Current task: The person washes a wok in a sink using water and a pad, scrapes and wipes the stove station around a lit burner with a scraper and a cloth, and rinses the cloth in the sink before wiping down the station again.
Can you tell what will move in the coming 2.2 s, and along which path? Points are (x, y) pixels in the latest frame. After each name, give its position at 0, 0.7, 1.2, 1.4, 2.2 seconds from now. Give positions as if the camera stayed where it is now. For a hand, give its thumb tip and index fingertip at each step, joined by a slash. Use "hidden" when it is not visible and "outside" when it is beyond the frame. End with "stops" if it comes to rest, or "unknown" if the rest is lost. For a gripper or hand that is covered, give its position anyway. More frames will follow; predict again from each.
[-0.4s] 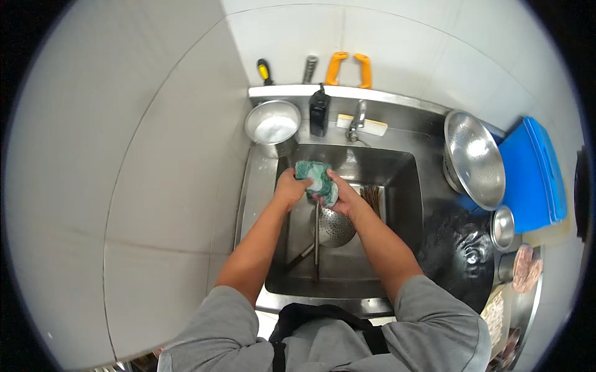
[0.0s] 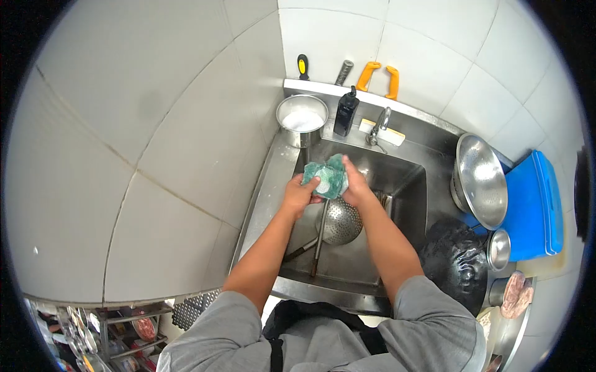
green soapy scouring pad: (326, 178) (344, 211) (304, 274) (233, 321) (100, 203)
left hand: (318, 179)/(316, 178) (331, 206)/(330, 203) (240, 323)/(245, 320) (202, 342)/(205, 337) (127, 254)/(127, 245)
right hand: (339, 160)/(333, 159) (346, 209)/(336, 196) (299, 272)/(302, 265) (228, 320)/(231, 311) (98, 205)/(98, 200)

